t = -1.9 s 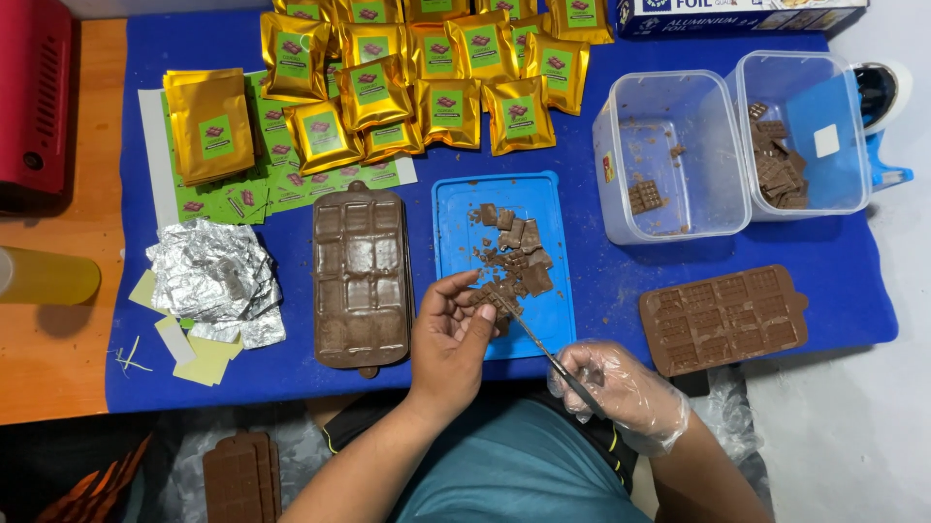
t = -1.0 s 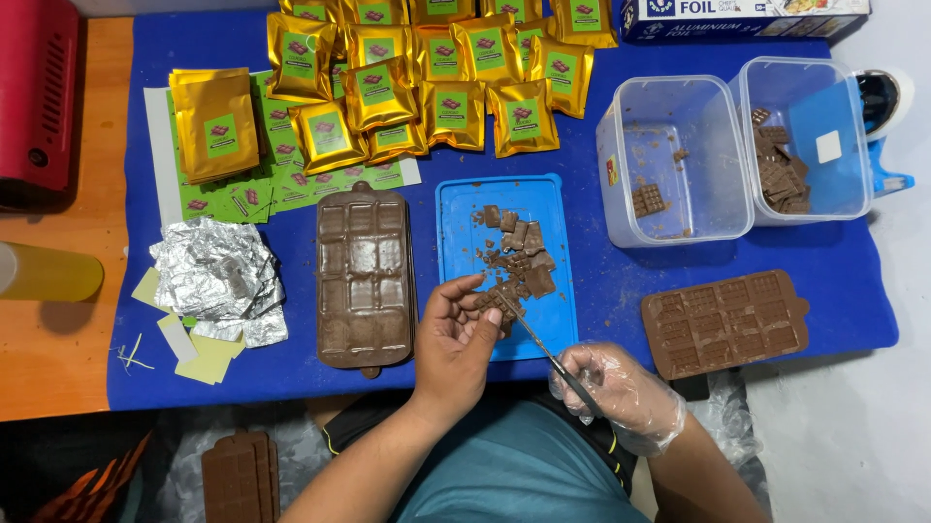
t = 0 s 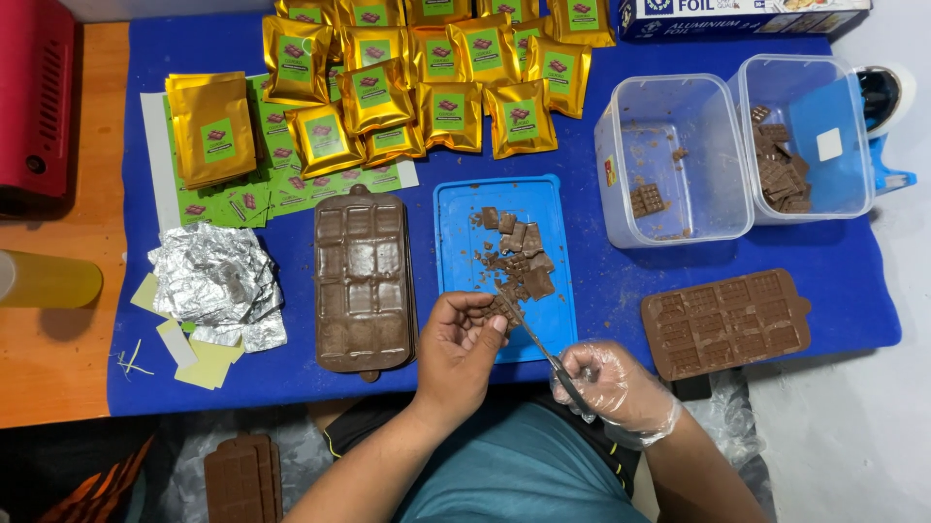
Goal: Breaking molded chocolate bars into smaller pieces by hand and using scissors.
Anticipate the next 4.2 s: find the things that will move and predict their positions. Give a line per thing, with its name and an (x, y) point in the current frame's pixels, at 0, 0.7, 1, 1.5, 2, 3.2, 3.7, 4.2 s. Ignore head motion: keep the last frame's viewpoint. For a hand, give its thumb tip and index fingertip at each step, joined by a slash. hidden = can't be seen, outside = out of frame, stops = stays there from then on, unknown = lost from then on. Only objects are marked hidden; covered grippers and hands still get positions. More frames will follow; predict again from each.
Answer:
left hand: (500, 320)/(491, 301) (492, 318)/(493, 296) (495, 315)/(495, 292) (494, 313)/(486, 287) (492, 313)/(473, 301) (494, 313)/(478, 283) (494, 318)/(487, 298) (491, 316)/(479, 282)
right hand: (550, 383)/(580, 383) (576, 379)/(578, 392) (553, 388)/(576, 392) (559, 386)/(579, 392) (554, 385)/(576, 389) (548, 391)/(573, 394) (564, 383)/(572, 389) (548, 393)/(576, 393)

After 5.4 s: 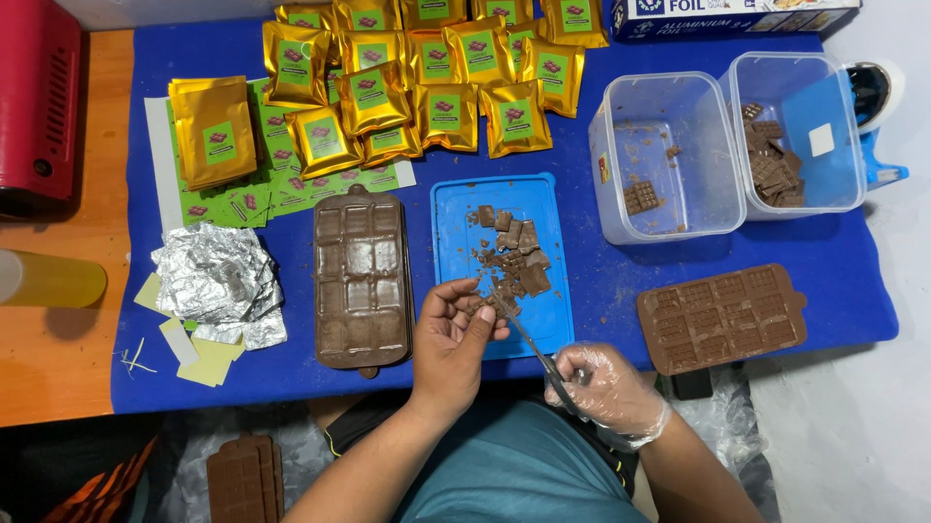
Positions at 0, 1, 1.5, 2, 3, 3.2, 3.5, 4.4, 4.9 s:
black-handled scissors: (543, 359) (544, 361) (543, 359) (557, 346) (555, 310) (544, 304) (571, 323) (540, 300) (532, 310)
small molded chocolate bar: (492, 307) (483, 304) (495, 306) (494, 304) (523, 324) (529, 328) (669, 184) (639, 200) (639, 200)
small molded chocolate bar: (534, 280) (534, 280) (534, 280) (534, 280) (534, 280) (534, 280) (534, 280) (534, 280) (509, 304)
left hand: (488, 311)/(476, 286) (490, 314)/(479, 276) (497, 316)/(477, 285) (485, 313)/(471, 293) (515, 335)/(500, 295) (529, 341)/(506, 294) (498, 332)/(474, 291) (495, 332)/(482, 299) (518, 331)/(518, 309)
right hand: (543, 386)/(569, 389) (543, 395)/(570, 391) (541, 392)/(571, 391) (551, 380)/(577, 382) (547, 353)/(549, 307) (544, 336)/(541, 320) (661, 191)/(662, 172) (544, 295)/(556, 285) (521, 328)/(525, 328)

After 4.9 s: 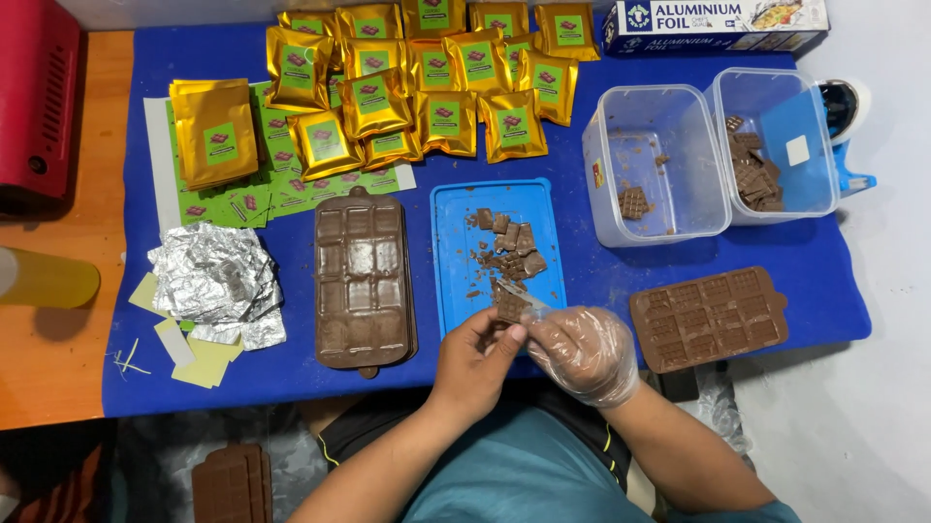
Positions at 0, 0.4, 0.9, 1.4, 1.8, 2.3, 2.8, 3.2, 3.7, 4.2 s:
black-handled scissors: (535, 305) (550, 318) (558, 319) (552, 335) (565, 339) (542, 352) stops
small molded chocolate bar: (509, 302) (491, 308) (487, 302) (482, 298) (488, 296) (497, 295) (501, 296) (502, 295) (502, 296) (500, 305)
left hand: (519, 328)/(518, 308) (490, 315)/(498, 307) (482, 310)/(486, 323) (478, 300)/(478, 316) (482, 298)/(482, 308) (508, 306)/(502, 313) (509, 310)/(503, 310) (510, 308)/(505, 309) (510, 311)/(506, 307) (501, 316)/(502, 329)
right hand: (524, 324)/(527, 323) (554, 328)/(562, 317) (580, 351)/(595, 337) (576, 360)/(576, 352) (577, 375)/(568, 373) (556, 390)/(540, 386) (546, 393)/(548, 391) (540, 384)/(557, 394) (548, 385)/(544, 385) (549, 388)/(549, 388)

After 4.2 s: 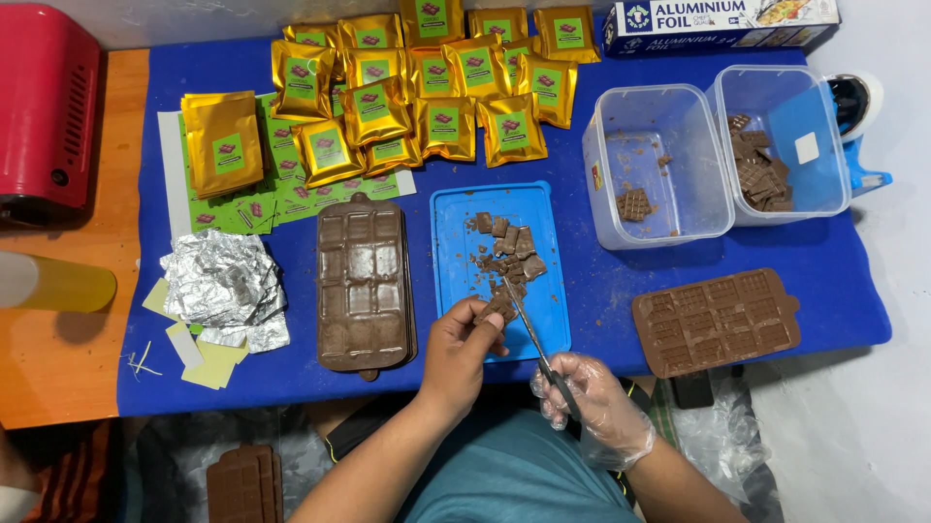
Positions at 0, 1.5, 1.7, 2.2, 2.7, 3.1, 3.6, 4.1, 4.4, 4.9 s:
left hand: (497, 318)/(498, 331) (494, 310)/(494, 328) (493, 309)/(494, 326) (494, 310)/(497, 314) (489, 309)/(480, 299) (489, 310)/(483, 294) (494, 312)/(487, 294) (492, 312)/(485, 294) (498, 315)/(490, 298) (492, 314)/(492, 288)

